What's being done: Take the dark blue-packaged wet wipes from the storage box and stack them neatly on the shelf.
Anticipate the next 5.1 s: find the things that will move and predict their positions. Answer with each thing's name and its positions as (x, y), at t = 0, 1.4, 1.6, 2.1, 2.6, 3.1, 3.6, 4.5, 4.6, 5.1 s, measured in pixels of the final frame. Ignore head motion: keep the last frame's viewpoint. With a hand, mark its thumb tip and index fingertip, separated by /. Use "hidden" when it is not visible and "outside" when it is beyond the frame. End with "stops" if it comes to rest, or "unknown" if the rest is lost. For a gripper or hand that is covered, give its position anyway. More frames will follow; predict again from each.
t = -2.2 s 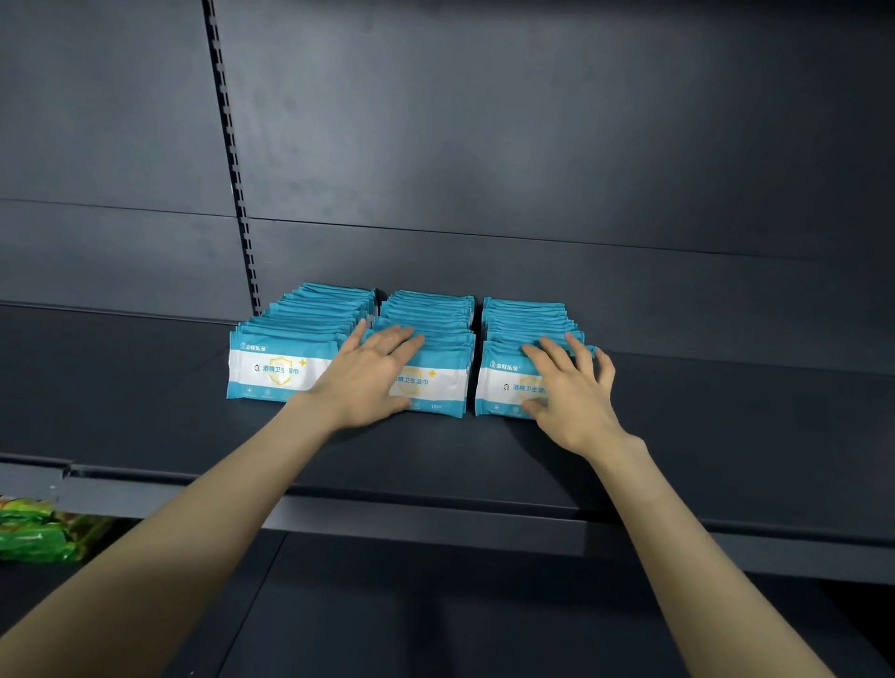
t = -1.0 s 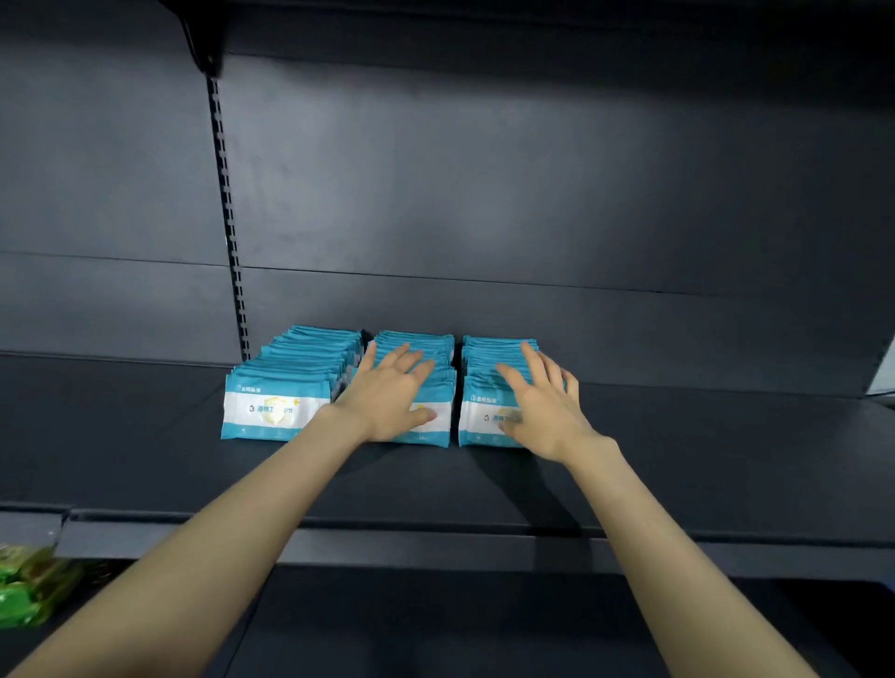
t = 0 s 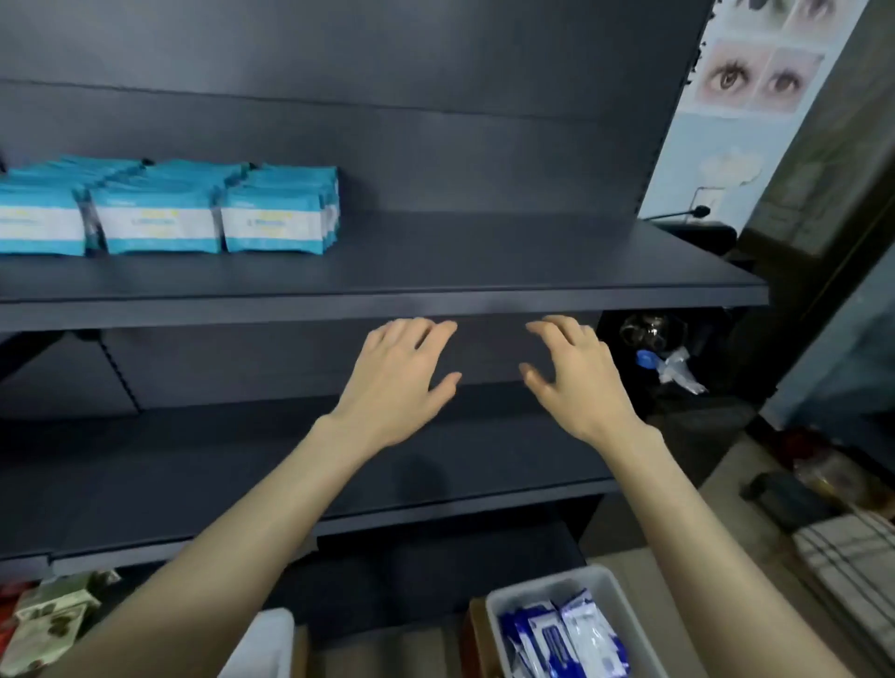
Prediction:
dark blue and white wet wipes pack: (554, 646) (550, 676) (551, 676) (533, 632) (627, 482) (713, 287) (614, 211) (426, 143) (429, 147) (412, 165)
dark blue and white wet wipes pack: (594, 636) (589, 664) (595, 668) (607, 604) (680, 468) (740, 285) (643, 224) (482, 157) (478, 157) (445, 165)
left hand: (455, 374)/(449, 325) (564, 644)/(544, 653) (562, 647)/(550, 656) (550, 612)/(541, 610) (603, 470)/(596, 468) (597, 276)/(587, 276) (541, 215)/(534, 221) (406, 169)/(394, 153) (403, 162)/(397, 153) (386, 190)/(382, 184)
right hand: (524, 364)/(530, 323) (580, 635)/(595, 624) (584, 641)/(591, 629) (610, 593)/(613, 590) (654, 476)/(645, 462) (666, 288)/(648, 290) (588, 213)/(577, 222) (478, 170)/(485, 159) (474, 168)/(481, 157) (446, 178)/(448, 164)

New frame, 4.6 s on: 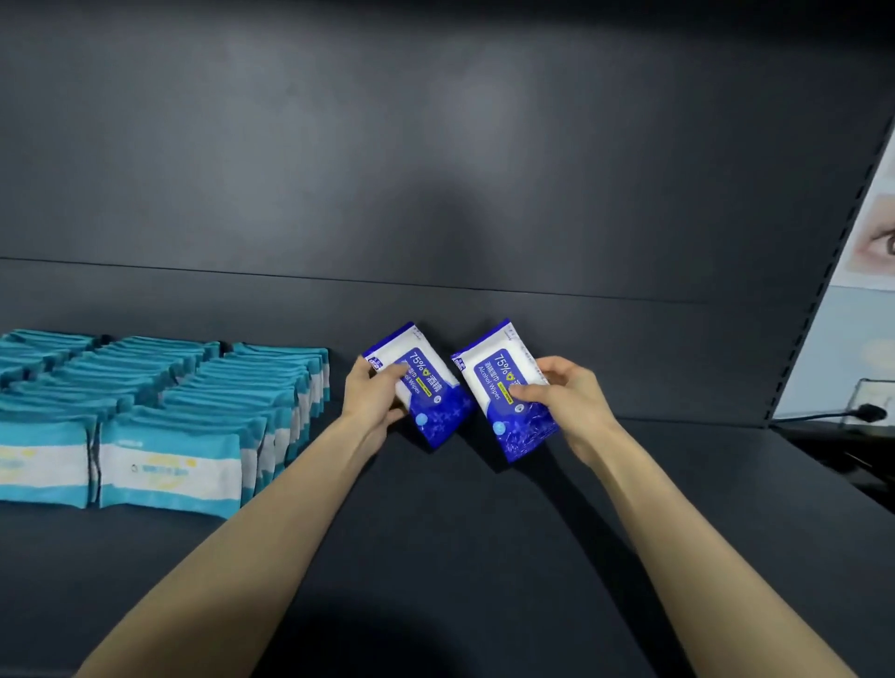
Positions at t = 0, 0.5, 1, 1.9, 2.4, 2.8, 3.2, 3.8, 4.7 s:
dark blue and white wet wipes pack: (508, 391) (469, 380) (423, 384) stops
left hand: (407, 366)/(398, 356) (391, 387)/(389, 377) (396, 380)/(391, 334) (398, 379)/(400, 347) (425, 361)/(422, 317) (609, 558)/(586, 476) outside outside outside
right hand: (507, 389)/(519, 372) (471, 384)/(476, 365) (438, 383)/(445, 354) (443, 383)/(450, 353) (491, 363)/(500, 326) (707, 537)/(706, 461) outside outside outside

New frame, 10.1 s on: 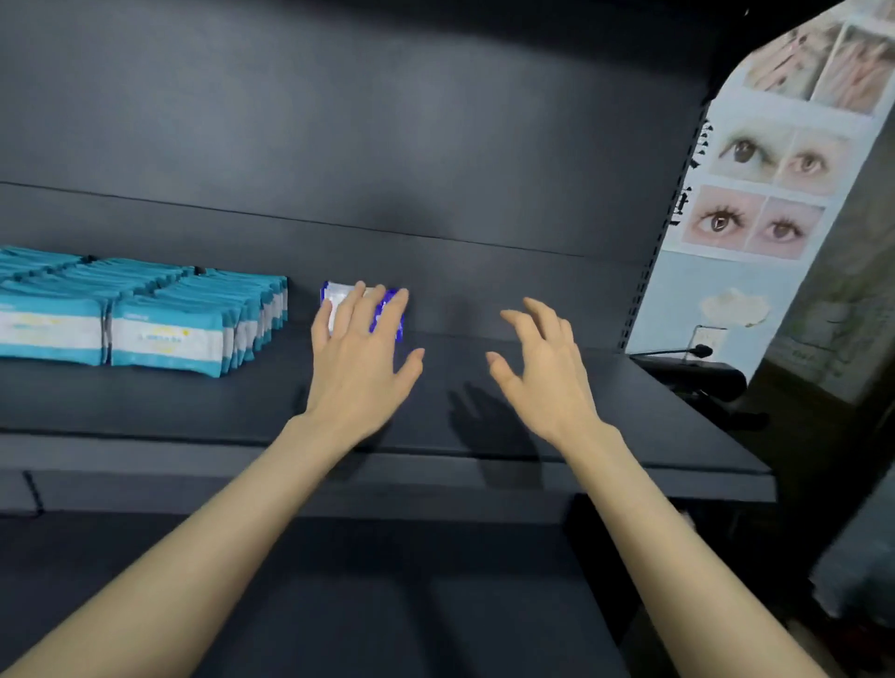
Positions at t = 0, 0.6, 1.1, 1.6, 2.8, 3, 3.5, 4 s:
dark blue and white wet wipes pack: hidden outside outside outside outside outside (243, 436) (329, 327)
dark blue and white wet wipes pack: hidden outside outside outside outside outside (362, 488) (392, 340)
left hand: (414, 347)/(396, 295) outside/(472, 643) outside outside outside outside (221, 425)/(187, 413) (313, 314)/(311, 299)
right hand: (492, 349)/(505, 306) outside/(568, 659) outside outside outside outside/(413, 661) (375, 442)/(364, 451) (386, 328)/(399, 322)

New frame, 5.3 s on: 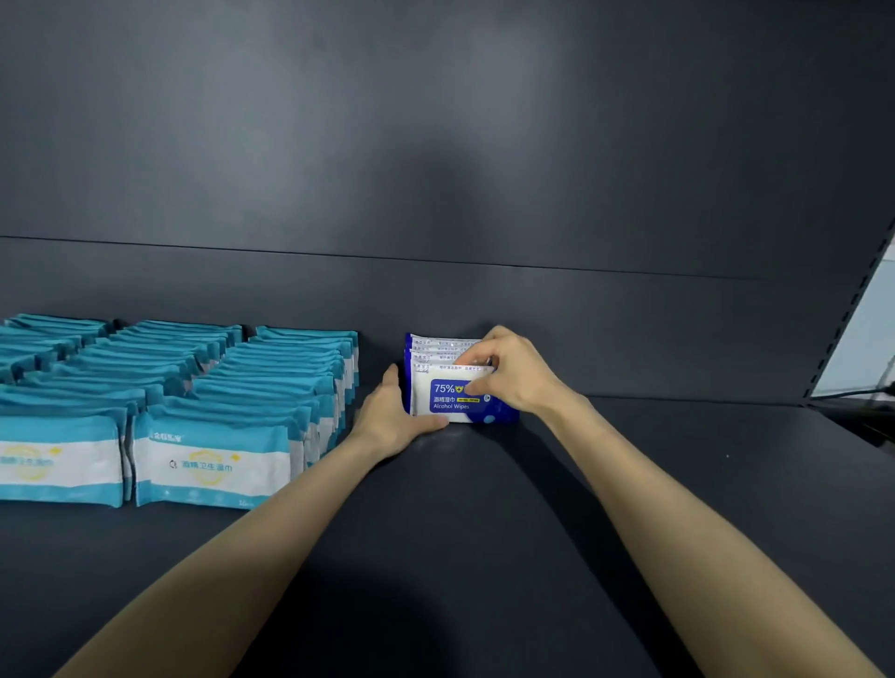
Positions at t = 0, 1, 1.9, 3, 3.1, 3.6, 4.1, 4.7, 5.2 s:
left hand: (446, 417)/(396, 364) (443, 412)/(417, 368) (463, 413)/(440, 342) outside outside outside outside outside outside
right hand: (465, 389)/(458, 364) (472, 398)/(476, 334) (551, 408)/(558, 353) outside outside outside outside outside outside

